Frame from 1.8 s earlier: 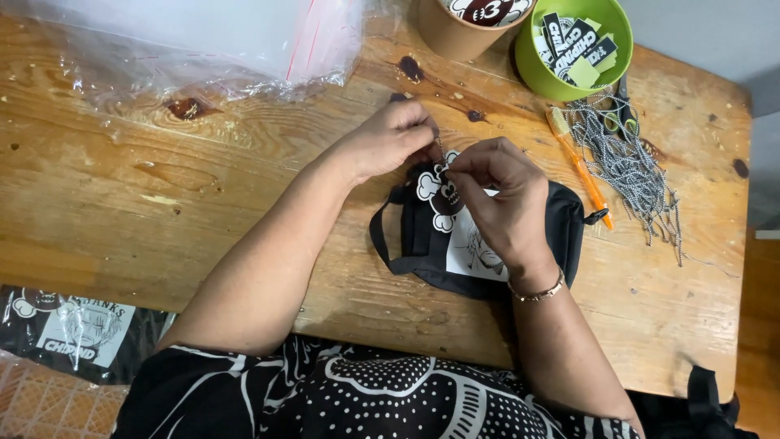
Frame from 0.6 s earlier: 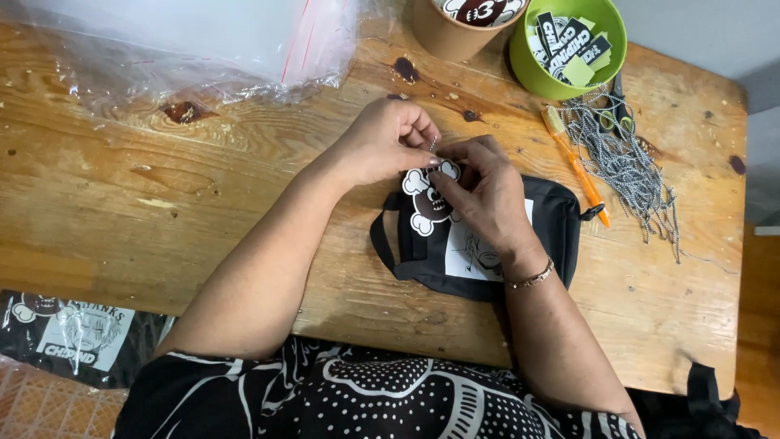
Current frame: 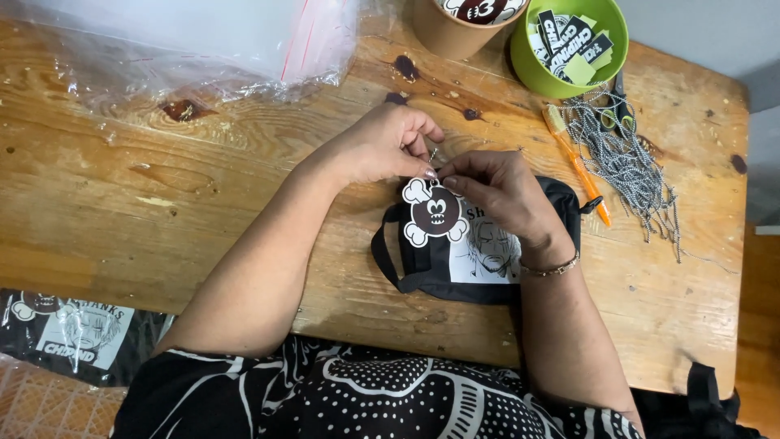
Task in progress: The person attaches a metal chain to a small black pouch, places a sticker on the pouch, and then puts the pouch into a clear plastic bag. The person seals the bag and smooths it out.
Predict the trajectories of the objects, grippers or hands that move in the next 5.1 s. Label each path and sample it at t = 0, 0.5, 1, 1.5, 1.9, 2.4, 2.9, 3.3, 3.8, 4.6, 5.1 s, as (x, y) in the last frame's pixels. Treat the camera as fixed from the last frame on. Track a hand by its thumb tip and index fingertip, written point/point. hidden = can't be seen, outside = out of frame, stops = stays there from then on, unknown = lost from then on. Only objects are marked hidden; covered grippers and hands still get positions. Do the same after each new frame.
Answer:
black pouch with white printed patch: (485, 239) (485, 239) (487, 238) (488, 235) (483, 226) (475, 211) (463, 203) (454, 197) (460, 200) (455, 206) (455, 206)
skull-and-crossbones tag with metal chain: (435, 212) (440, 217) (442, 212) (448, 209) (440, 196) (441, 174) (468, 142) (471, 140) (439, 162) (427, 204) (427, 204)
left hand: (431, 174)/(439, 145) (437, 195)/(441, 170) (418, 221)/(422, 166) (439, 176)/(429, 175) (432, 180)/(421, 146) (438, 198)/(414, 115) (386, 197)/(413, 116) (434, 192)/(413, 115) (412, 210)/(384, 178) (560, 90)/(556, 93) (555, 46)/(563, 60)
right hand: (444, 181)/(437, 176) (452, 186)/(443, 177) (463, 194)/(449, 166) (487, 191)/(487, 169) (484, 173)/(487, 162) (503, 182)/(506, 153) (509, 187)/(512, 166) (501, 188)/(500, 158) (488, 146)/(467, 131) (620, 47)/(607, 42) (593, 30)/(600, 35)

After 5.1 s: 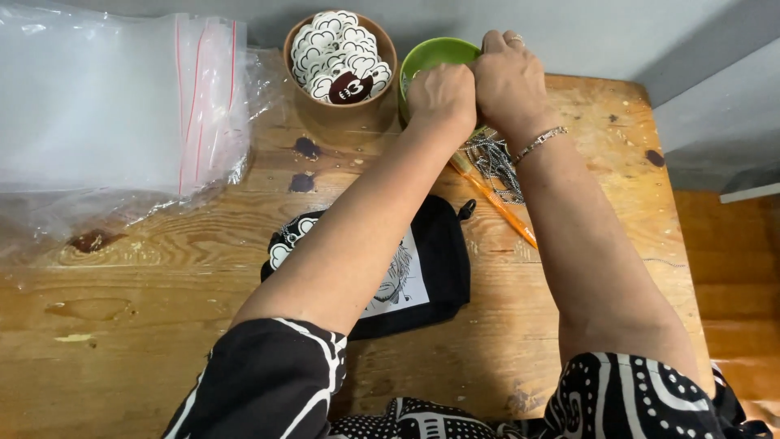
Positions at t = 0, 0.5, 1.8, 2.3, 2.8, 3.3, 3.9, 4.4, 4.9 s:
black-and-white logo sticker: hidden hidden (383, 252) (371, 251) (389, 299) (395, 303) (399, 320) stops
left hand: (448, 95)/(461, 104) (447, 98)/(456, 102) (388, 240)/(386, 230) (355, 255)/(356, 242) (358, 306)/(361, 311) (374, 319)/(371, 295) (378, 336)/(371, 320) (380, 345)/(371, 325) (385, 346)/(376, 332)
right hand: (478, 74)/(487, 76) (476, 76)/(480, 87) (389, 217)/(384, 214) (403, 260)/(394, 253) (418, 294)/(411, 282) (423, 296)/(414, 288) (429, 314)/(423, 303) (424, 307)/(424, 300) (430, 302)/(429, 296)

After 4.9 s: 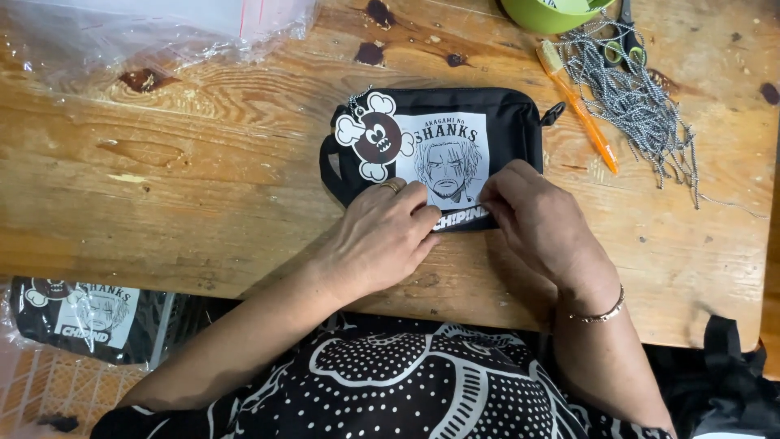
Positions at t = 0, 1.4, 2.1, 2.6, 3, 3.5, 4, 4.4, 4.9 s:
black-and-white logo sticker: (458, 219) (462, 207) (464, 195) stops
left hand: (436, 239)/(429, 224) (426, 208)/(423, 216) (420, 209)/(425, 208) (433, 207)/(445, 190) (437, 207)/(437, 203) (430, 209)/(436, 206) (429, 208)/(439, 204) (435, 206)/(445, 190) (415, 215)/(434, 181)
right hand: (488, 204)/(488, 198) (481, 203)/(475, 195) (474, 200)/(475, 182) (476, 203)/(472, 183) (488, 202)/(477, 188) (486, 207)/(476, 194) (486, 206)/(481, 184) (498, 158)/(496, 141) (482, 117)/(472, 82)

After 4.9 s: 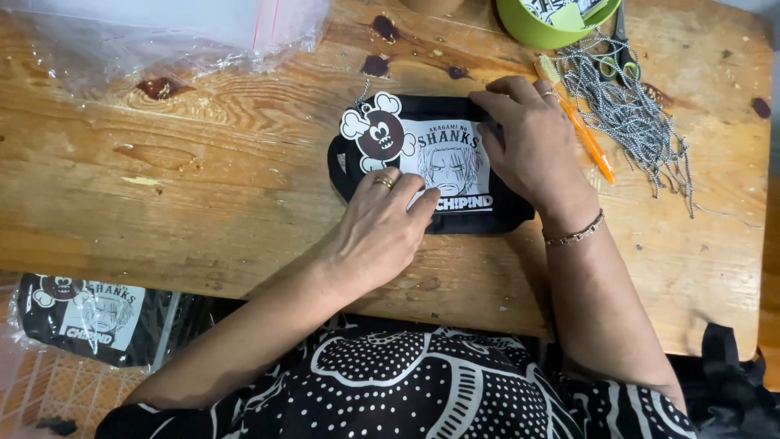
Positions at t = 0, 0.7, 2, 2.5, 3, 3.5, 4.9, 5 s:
black pouch with white printed patch: (442, 163) (422, 180) (429, 189) (428, 189) (426, 190) (427, 190) (426, 205) (426, 205)
skull-and-crossbones tag with metal chain: (380, 134) (426, 109) (473, 128) stops
black-and-white logo sticker: (463, 204) (388, 206) (386, 186) (387, 185) (388, 185) (387, 185) (385, 191) (385, 191)
left hand: (417, 221)/(436, 187) (351, 181)/(362, 152) (379, 179)/(381, 164) (385, 194)/(379, 163) (378, 187)/(378, 163) (381, 197)/(379, 161) (253, 103)/(211, 74) (249, 104)/(240, 89)
right hand: (482, 127)/(473, 94) (482, 203)/(485, 153) (392, 205)/(389, 179) (434, 180)/(428, 170) (420, 186)/(405, 173) (403, 184)/(392, 170) (340, 123)/(331, 103) (333, 125)/(323, 104)

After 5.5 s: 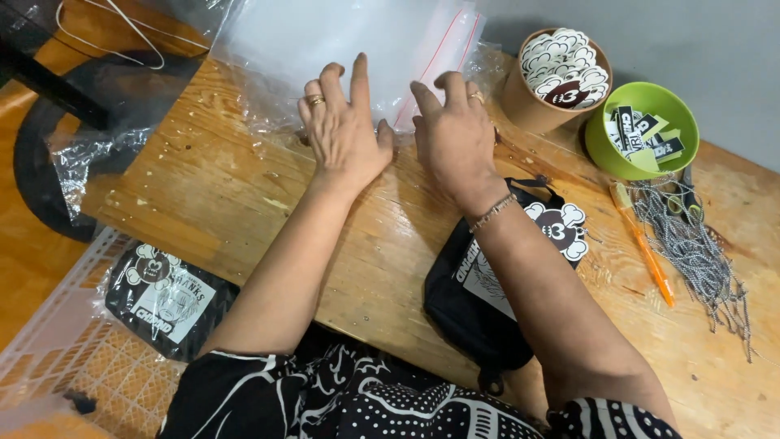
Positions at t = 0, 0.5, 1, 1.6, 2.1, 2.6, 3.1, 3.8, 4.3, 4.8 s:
clear plastic zip bag: (344, 49) (344, 49) (344, 49) (344, 49) (353, 56) (349, 51) (346, 71) (347, 93) (353, 89) (347, 101)
left hand: (379, 123)/(360, 61) (377, 115)/(369, 79) (379, 94)/(380, 102) (363, 97)/(366, 97) (353, 109)/(368, 101) (396, 127)/(401, 124) (420, 147)/(421, 133) (431, 125)/(424, 111) (434, 133)/(424, 121) (407, 133)/(405, 128)
right hand: (420, 123)/(415, 91) (398, 113)/(394, 118) (403, 124)/(399, 94) (418, 110)/(423, 120) (449, 110)/(445, 103) (429, 124)/(431, 102) (446, 99)/(447, 109) (417, 146)/(428, 135) (417, 149)/(420, 142) (446, 150)/(447, 153)

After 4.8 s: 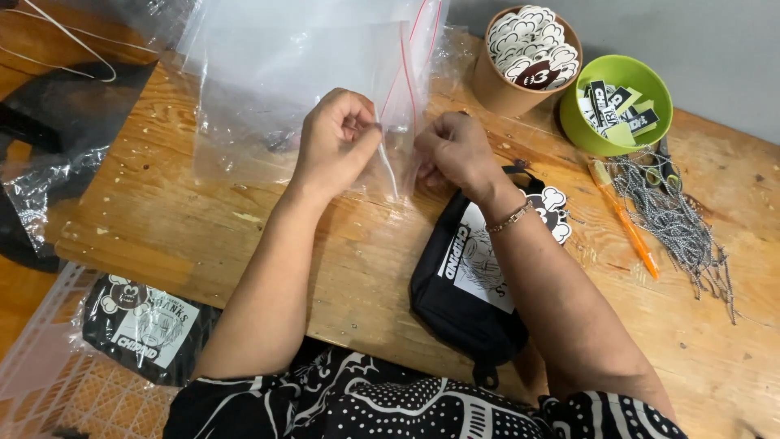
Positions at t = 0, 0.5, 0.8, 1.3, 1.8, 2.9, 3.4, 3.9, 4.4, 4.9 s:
black pouch with white printed patch: (483, 268) (483, 268) (483, 268) (490, 264) (494, 284) (499, 283) (493, 290) (491, 274) (492, 257) (490, 247)
skull-and-crossbones tag with metal chain: (550, 215) (550, 215) (550, 215) (541, 232) hidden (566, 304) (564, 311) (557, 305) stops
black-and-white logo sticker: (456, 251) (456, 251) (456, 251) (458, 248) (470, 252) (490, 247) (484, 251) (481, 233) (486, 218) (496, 205)
clear plastic zip bag: (305, 107) (323, 129) (325, 135) (331, 147) (335, 154) (339, 151) (344, 159) (354, 174) (348, 179) (361, 165)
left hand: (376, 132)/(373, 127) (369, 155)/(373, 136) (393, 188)/(401, 178) (412, 208)/(410, 202) (418, 212)/(417, 205) (415, 217)/(423, 200) (413, 242)/(429, 215) (414, 252)/(439, 223) (408, 283)/(427, 247) (409, 281)/(409, 256)
right hand: (419, 145)/(420, 148) (425, 156)/(421, 150) (450, 168)/(462, 141) (527, 217)/(530, 184) (471, 267)/(469, 224) (485, 249)/(487, 226) (484, 257)/(487, 230) (477, 240)/(485, 217) (487, 224)/(497, 202) (497, 212)/(511, 197)

